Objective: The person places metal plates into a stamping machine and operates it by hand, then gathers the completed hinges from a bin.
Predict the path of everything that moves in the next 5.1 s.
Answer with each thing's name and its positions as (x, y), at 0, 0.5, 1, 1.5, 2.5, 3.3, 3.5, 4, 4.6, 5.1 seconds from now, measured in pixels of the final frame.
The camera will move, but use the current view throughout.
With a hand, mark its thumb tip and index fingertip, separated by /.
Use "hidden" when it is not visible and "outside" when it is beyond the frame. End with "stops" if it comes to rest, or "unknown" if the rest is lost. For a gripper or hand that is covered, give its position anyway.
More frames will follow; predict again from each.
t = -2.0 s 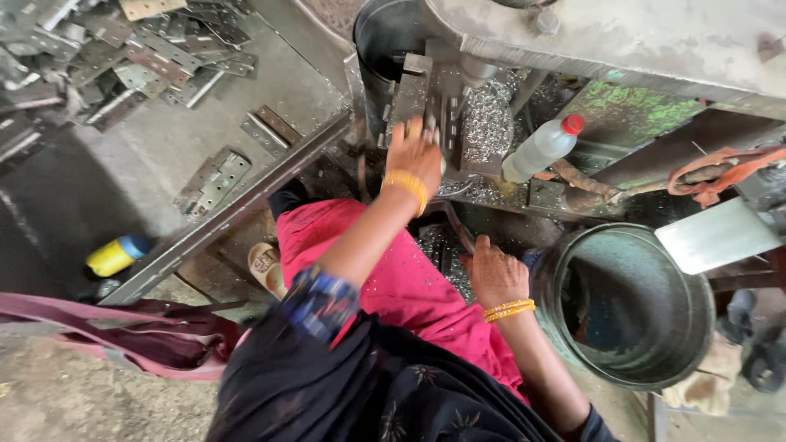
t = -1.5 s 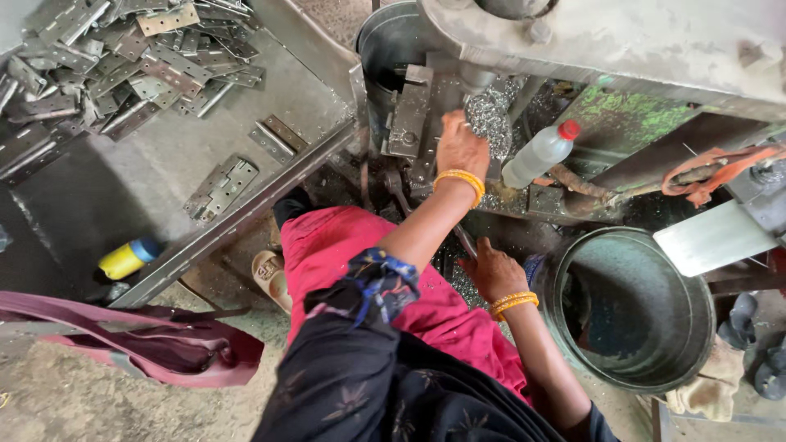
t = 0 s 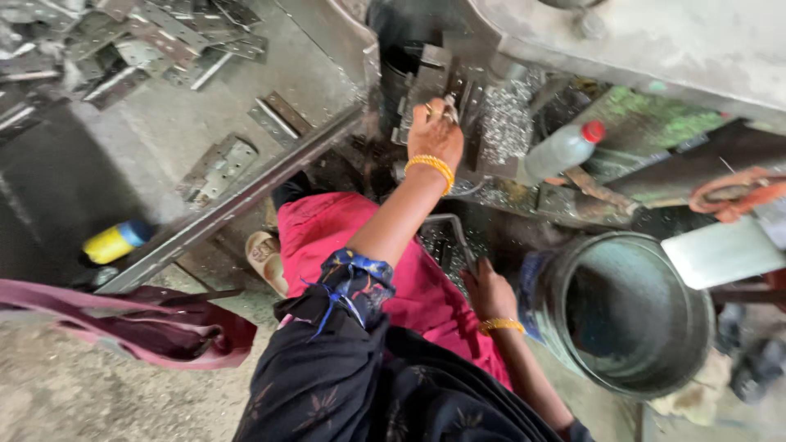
bent metal lever handle: (463, 243) (466, 244) (473, 232) (476, 235) (482, 232) (467, 242) (475, 229) (476, 230) (465, 238) (461, 238)
steel hinge: (221, 169) (221, 169) (232, 162) (243, 152) (476, 167) (457, 137) (460, 133) (458, 135) (462, 107) (460, 106)
left hand: (454, 134)/(450, 128) (455, 125)/(452, 121) (221, 165)/(208, 154) (250, 154)/(231, 122) (459, 177)/(468, 150) (448, 154)/(446, 136) (451, 153)/(446, 139) (451, 164)/(444, 157) (453, 142)/(451, 130) (452, 129)/(448, 127)
right hand: (467, 273)/(484, 269) (466, 278)/(484, 271) (476, 264)/(497, 259) (479, 266)/(499, 262) (477, 202)/(499, 180) (469, 269)/(487, 270) (476, 256)/(496, 254) (478, 256)/(498, 256) (469, 263)/(486, 262) (466, 265)/(484, 268)

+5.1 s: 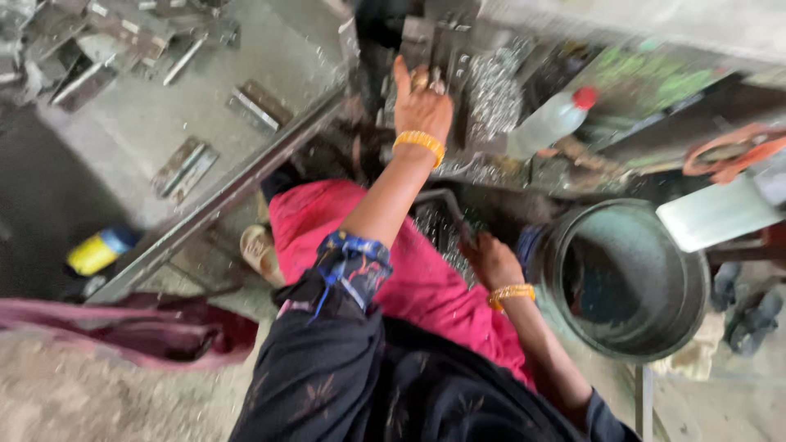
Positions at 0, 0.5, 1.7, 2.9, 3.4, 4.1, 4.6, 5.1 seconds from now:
bent metal lever handle: (457, 216) (463, 208) (468, 203) (468, 190) (470, 209) (467, 205) (468, 207) (465, 221)
steel hinge: (447, 79) (451, 85) (463, 95) hidden hidden hidden hidden hidden
steel hinge: (260, 107) (260, 107) (260, 107) hidden (250, 112) (444, 115) (452, 95) (455, 74)
left hand: (440, 104)/(436, 103) (436, 102)/(433, 96) (477, 128)/(486, 119) (269, 97)/(234, 72) (249, 122)/(233, 104) (438, 137)/(435, 134) (440, 120)/(439, 114) (441, 110)/(439, 102)
right hand: (464, 243)/(482, 245) (468, 241)/(480, 238) (477, 237)/(499, 224) (485, 215)/(494, 189) (480, 244)/(491, 223) (475, 232)/(492, 219) (473, 241)/(491, 241) (468, 245)/(484, 245)

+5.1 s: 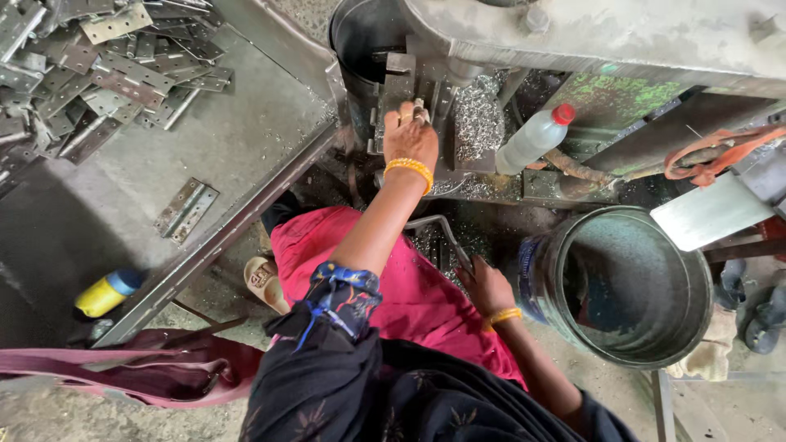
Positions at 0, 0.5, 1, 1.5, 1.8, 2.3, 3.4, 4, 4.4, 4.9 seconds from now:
bent metal lever handle: (454, 243) (457, 245) (448, 233) (453, 233) (452, 235) (454, 233) (453, 249) (461, 250) (469, 250) (461, 234)
steel hinge: (431, 110) (434, 96) (435, 164) (430, 155) (437, 148) (430, 138) (438, 114) stops
steel hinge: (185, 210) (185, 210) (185, 210) (185, 210) (185, 210) (185, 210) (185, 210) (185, 210) (191, 205) (231, 188)
left hand: (422, 142)/(420, 135) (422, 127)/(421, 120) (430, 178)/(430, 157) (416, 164)/(412, 149) (426, 160)/(424, 129) (425, 163)/(417, 153) (423, 147)/(422, 122) (414, 152)/(415, 129) (201, 215)/(177, 199) (232, 200)/(216, 178)
right hand: (460, 267)/(475, 265) (458, 269)/(473, 267) (448, 258)/(468, 252) (456, 259)/(474, 256) (456, 263)/(474, 259) (457, 258)/(482, 254) (457, 275)/(474, 274) (461, 280)/(480, 274) (481, 252)/(495, 237) (471, 252)/(487, 234)

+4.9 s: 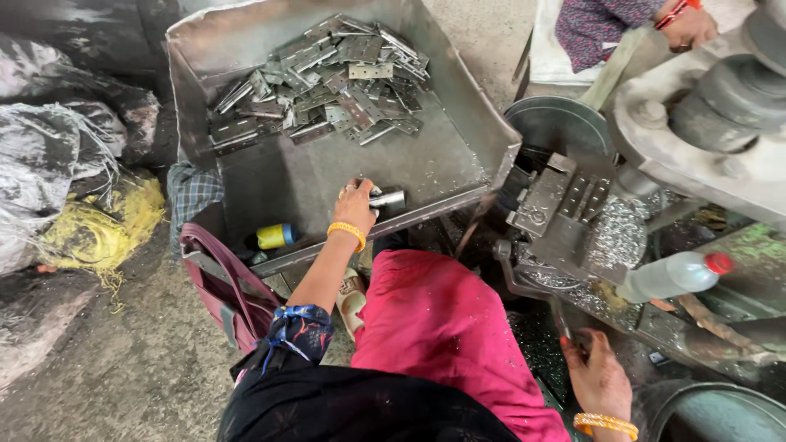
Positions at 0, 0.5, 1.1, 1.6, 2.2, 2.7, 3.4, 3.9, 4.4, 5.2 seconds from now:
bent metal lever handle: (560, 319) (563, 334) (548, 334) (544, 337) (557, 331) (559, 326) (565, 328) (567, 329) (578, 324) (557, 339)
steel hinge: (383, 199) (571, 232) (574, 225) (567, 216) (577, 211) (578, 205) (586, 205) (585, 222) (584, 238) (587, 220)
left hand: (374, 209)/(371, 188) (550, 238)/(548, 228) (556, 247)/(546, 233) (550, 239)/(555, 216) (554, 230)/(560, 208) (555, 225)/(564, 203) (564, 223)/(568, 205) (595, 249)/(595, 238) (563, 259)/(557, 240) (558, 239)/(561, 221)
right hand: (566, 340)/(587, 330) (558, 354)/(579, 344) (540, 359)/(561, 363) (539, 364)/(555, 372) (556, 359)/(577, 361) (549, 355)/(569, 363) (556, 358)/(581, 363) (553, 349)/(580, 344) (559, 344)/(591, 345) (546, 363)/(563, 371)

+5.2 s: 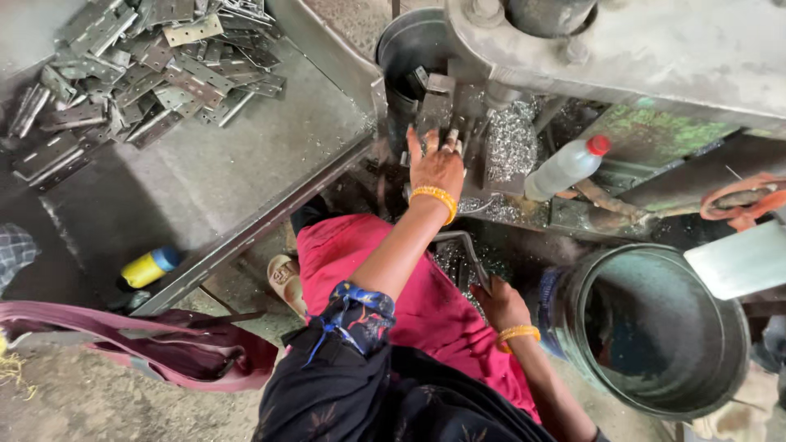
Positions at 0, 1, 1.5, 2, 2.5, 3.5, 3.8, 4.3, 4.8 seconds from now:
steel hinge: (464, 138) (461, 120) stops
steel hinge: hidden hidden hidden hidden (286, 163) (460, 182) (464, 163) (462, 156) (465, 152)
bunch of steel hinges: hidden hidden (227, 92) (215, 103) (245, 148) (255, 177) stops
left hand: (450, 164)/(450, 144) (427, 155)/(425, 130) (298, 108)/(277, 92) (245, 109)/(240, 86) (263, 163)/(266, 164) (460, 208)/(457, 204) (459, 188)/(454, 186) (459, 189)/(453, 191) (458, 183)/(453, 182)
right hand: (473, 283)/(490, 284) (487, 285)/(507, 267) (525, 267)/(537, 262) (521, 271)/(532, 262) (501, 275)/(515, 257) (490, 277)/(508, 265) (485, 285)/(502, 270) (493, 271)/(512, 258) (497, 288)/(510, 272)

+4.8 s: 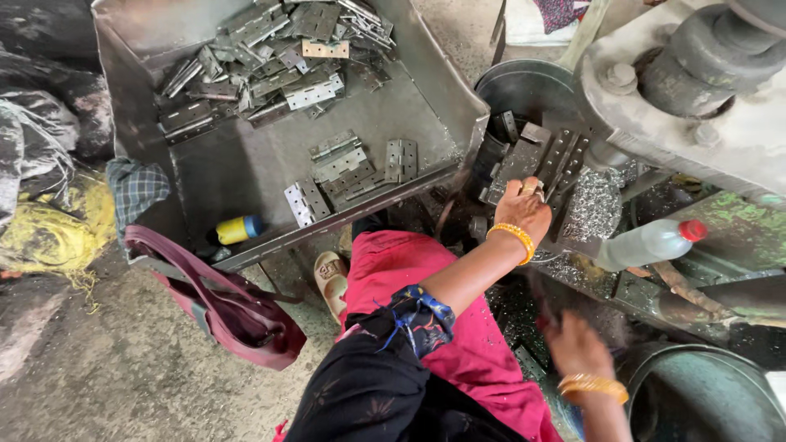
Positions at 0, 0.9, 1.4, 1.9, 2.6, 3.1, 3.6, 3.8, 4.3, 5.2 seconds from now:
bent metal lever handle: (542, 298) (536, 304) (547, 295) (535, 303) (545, 294) (557, 288) (560, 289) (560, 285) (532, 317) (532, 303)
steel hinge: (549, 190) (553, 188) (551, 185) (553, 182) (559, 169) (554, 196) (558, 188) (538, 205) (548, 201) (556, 170)
left hand: (533, 217)/(528, 216) (531, 218)/(527, 216) (532, 213)/(529, 209) (533, 208)/(536, 199) (543, 192)/(538, 192) (531, 236)/(534, 202) (555, 210)/(549, 208) (530, 223)/(534, 201) (529, 222)/(529, 204) (535, 199)/(536, 186)
right hand: (543, 332)/(560, 321) (532, 330)/(552, 330) (534, 321)/(557, 326) (531, 333)/(545, 333) (533, 330)/(550, 338) (543, 314)/(568, 311) (539, 309)/(564, 303) (538, 308)/(565, 303) (521, 345)/(535, 348) (521, 330)/(535, 333)

